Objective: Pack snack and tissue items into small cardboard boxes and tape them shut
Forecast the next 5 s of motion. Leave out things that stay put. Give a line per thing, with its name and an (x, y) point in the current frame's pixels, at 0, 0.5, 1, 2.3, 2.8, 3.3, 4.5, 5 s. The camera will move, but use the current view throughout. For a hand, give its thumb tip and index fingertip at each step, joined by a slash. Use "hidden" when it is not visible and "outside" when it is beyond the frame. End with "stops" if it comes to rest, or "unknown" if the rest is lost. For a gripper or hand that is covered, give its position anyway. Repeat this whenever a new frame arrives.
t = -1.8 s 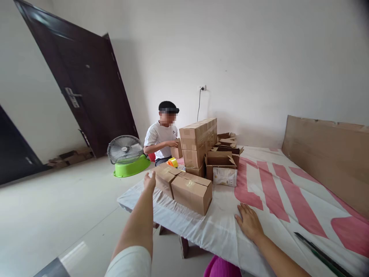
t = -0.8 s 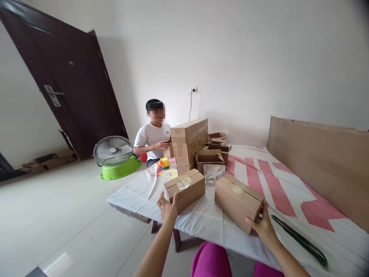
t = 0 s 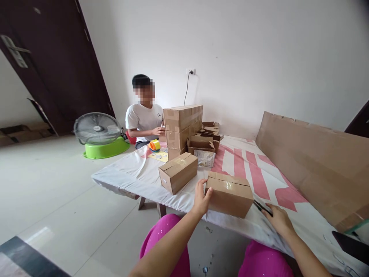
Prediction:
small brown cardboard box: (228, 195) (229, 193) (228, 190) (237, 197) (237, 199) (240, 201) (235, 191) (235, 191)
green utility knife: (266, 210) (256, 185) (231, 184) (275, 222) stops
left hand: (210, 188)/(207, 181) (209, 188)/(206, 186) (209, 189)/(206, 188) (208, 200)/(209, 192) (209, 193)/(212, 189) (204, 189)/(206, 189) (219, 224)/(224, 226) (216, 220)/(222, 222)
right hand: (263, 210)/(262, 207) (251, 182)/(247, 172) (237, 175)/(225, 176) (277, 213)/(271, 206) unknown

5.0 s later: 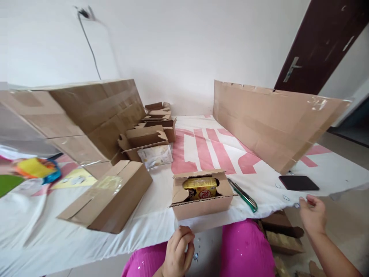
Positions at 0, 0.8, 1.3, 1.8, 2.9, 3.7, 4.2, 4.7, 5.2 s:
small brown cardboard box: (202, 195) (201, 199) (202, 198) (206, 203) (170, 181) (174, 178) stops
yellow snack box: (201, 189) (201, 189) (201, 189) (202, 195) (225, 186) (214, 211) (208, 123) (228, 182) (195, 197)
left hand: (187, 240)/(194, 239) (190, 206)/(191, 188) (187, 225)/(175, 183) (192, 233)/(174, 211) (162, 198)/(154, 188) (194, 225)/(191, 210) (195, 131)/(189, 120) (205, 202)/(206, 186) (164, 217)/(162, 209)
right hand: (298, 195)/(303, 196) (220, 215)/(210, 193) (227, 207)/(222, 179) (215, 196)/(206, 179) (241, 195)/(246, 178) (223, 219)/(224, 203) (215, 129)/(223, 121) (225, 187)/(223, 175) (203, 201)/(204, 187)

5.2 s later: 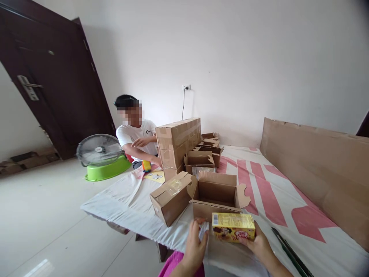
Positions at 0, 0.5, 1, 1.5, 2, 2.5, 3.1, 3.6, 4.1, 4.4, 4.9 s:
small brown cardboard box: (217, 198) (217, 198) (199, 182) (200, 175) (198, 176) (199, 171) stops
small brown cardboard box: (172, 197) (172, 200) (154, 208) (154, 208) (154, 208) (154, 208) (154, 208) (154, 208) (154, 210) (187, 222) (243, 227)
green utility knife: (291, 252) (291, 252) (291, 252) (291, 252) (291, 252) (291, 252) (291, 252) (291, 252) (291, 252) (291, 252) (282, 254)
yellow snack box: (234, 227) (230, 222) (206, 198) (213, 196) (211, 197) (211, 198) (197, 186) stops
left hand: (204, 229)/(203, 221) (162, 208)/(156, 193) (180, 230)/(179, 221) (201, 191)/(190, 185) (193, 186)/(185, 184) unknown
right hand: (241, 236)/(243, 222) (235, 230)/(239, 215) (212, 204)/(216, 197) (216, 203)/(221, 200) (217, 204)/(221, 199) (216, 204)/(222, 200) (212, 210)/(210, 207) (212, 241)/(210, 226) (223, 250)/(220, 240) (232, 238)/(230, 231) (293, 252)/(298, 246)

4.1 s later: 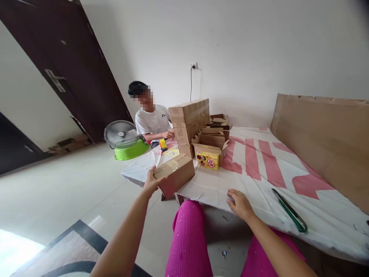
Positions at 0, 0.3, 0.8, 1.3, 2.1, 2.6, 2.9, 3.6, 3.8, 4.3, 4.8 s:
small brown cardboard box: (174, 174) (200, 182) (244, 184) (242, 180) (240, 181) (246, 184) (246, 184) (246, 184) (246, 183) (243, 182) (261, 192)
green utility knife: (290, 210) (290, 210) (302, 214) (322, 187) (254, 182) (267, 188) (286, 194) (271, 187) (269, 184) (312, 193) (309, 205)
left hand: (168, 175)/(157, 166) (189, 187)/(182, 169) (224, 187)/(216, 179) (219, 187)/(217, 176) (221, 188)/(221, 181) (225, 188)/(223, 181) (226, 187)/(223, 181) (224, 189)/(224, 182) (224, 188)/(224, 182) (225, 191)/(222, 181) (220, 186)/(221, 179)
right hand: (229, 201)/(226, 195) (236, 193)/(235, 189) (286, 203)/(292, 200) (288, 181)/(296, 178) (252, 170)/(235, 167) (274, 177)/(250, 171) (289, 183)/(265, 177) (274, 179)/(254, 174) (273, 178)/(252, 173) (299, 189)/(298, 179) (289, 208)/(288, 203)

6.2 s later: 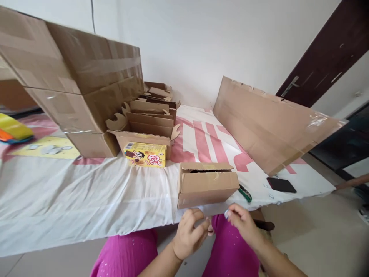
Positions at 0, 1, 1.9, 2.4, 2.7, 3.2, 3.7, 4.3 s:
small brown cardboard box: (206, 185) (206, 185) (208, 193) (209, 185) (210, 183) (208, 187) (207, 187) (204, 204)
colorful snack pouch with gold edges: hidden hidden (202, 184) (202, 184) (202, 184) (202, 184) (196, 186) (233, 192)
left hand: (204, 224)/(210, 223) (191, 213)/(197, 212) (177, 212)/(184, 206) (181, 201)/(187, 193) (181, 203)/(190, 193) (180, 201)/(173, 182) (182, 202)/(184, 188) (184, 211)/(182, 206)
right hand: (229, 209)/(230, 215) (273, 191)/(278, 194) (232, 200)/(228, 200) (232, 181)/(233, 175) (232, 185)/(229, 162) (225, 183)/(221, 173) (217, 184)/(217, 190) (243, 181)/(239, 178)

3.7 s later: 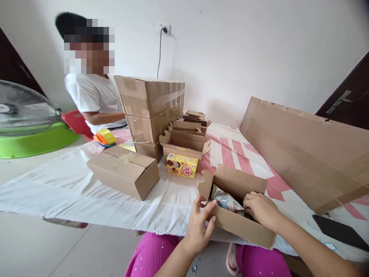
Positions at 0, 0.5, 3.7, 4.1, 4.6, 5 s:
small brown cardboard box: (235, 206) (234, 227) (189, 164) (187, 154) (190, 146) (196, 145)
colorful snack pouch with gold edges: (227, 202) (266, 211) hidden hidden hidden hidden
left hand: (210, 216)/(213, 201) (212, 226)/(211, 220) (189, 171)/(178, 173) (187, 161)/(181, 162) (189, 153)/(186, 153) (192, 164)/(188, 165)
right hand: (246, 206)/(246, 213) (279, 208)/(273, 204) unknown

